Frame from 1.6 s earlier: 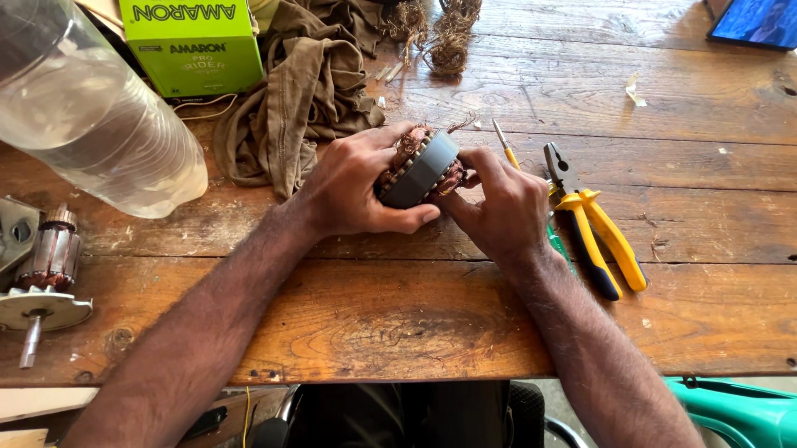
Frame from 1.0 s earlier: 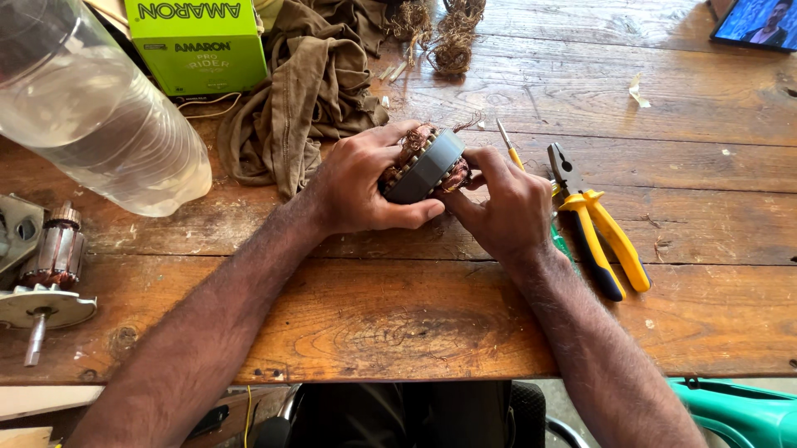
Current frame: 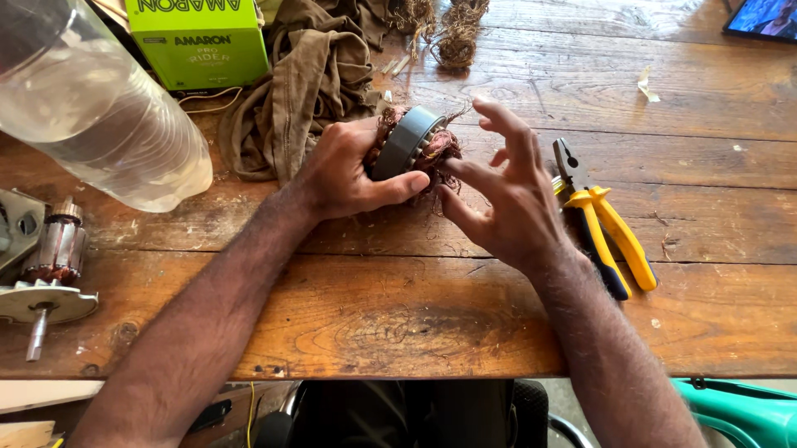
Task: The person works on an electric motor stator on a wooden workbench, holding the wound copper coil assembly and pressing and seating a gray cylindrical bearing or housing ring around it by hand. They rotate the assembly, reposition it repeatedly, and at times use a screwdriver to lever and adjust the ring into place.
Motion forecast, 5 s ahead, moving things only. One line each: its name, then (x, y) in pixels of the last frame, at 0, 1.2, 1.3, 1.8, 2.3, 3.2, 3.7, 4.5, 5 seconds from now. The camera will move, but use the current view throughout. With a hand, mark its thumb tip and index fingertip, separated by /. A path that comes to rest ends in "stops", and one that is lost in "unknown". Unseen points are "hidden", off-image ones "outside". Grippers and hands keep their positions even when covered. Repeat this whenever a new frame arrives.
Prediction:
gray motor stator with copper windings: (408, 146) (418, 154) (422, 156) (420, 149) (420, 146) stops
left hand: (420, 185)/(415, 142) (428, 197)/(418, 155) (433, 200)/(424, 150) (430, 190)/(430, 147) (431, 183)/(436, 142) (427, 178)/(424, 139) stops
right hand: (443, 197)/(449, 171) (429, 197)/(423, 165) (430, 197)/(423, 162) (429, 188)/(434, 156) (426, 184)/(431, 154) (434, 182)/(429, 149) stops

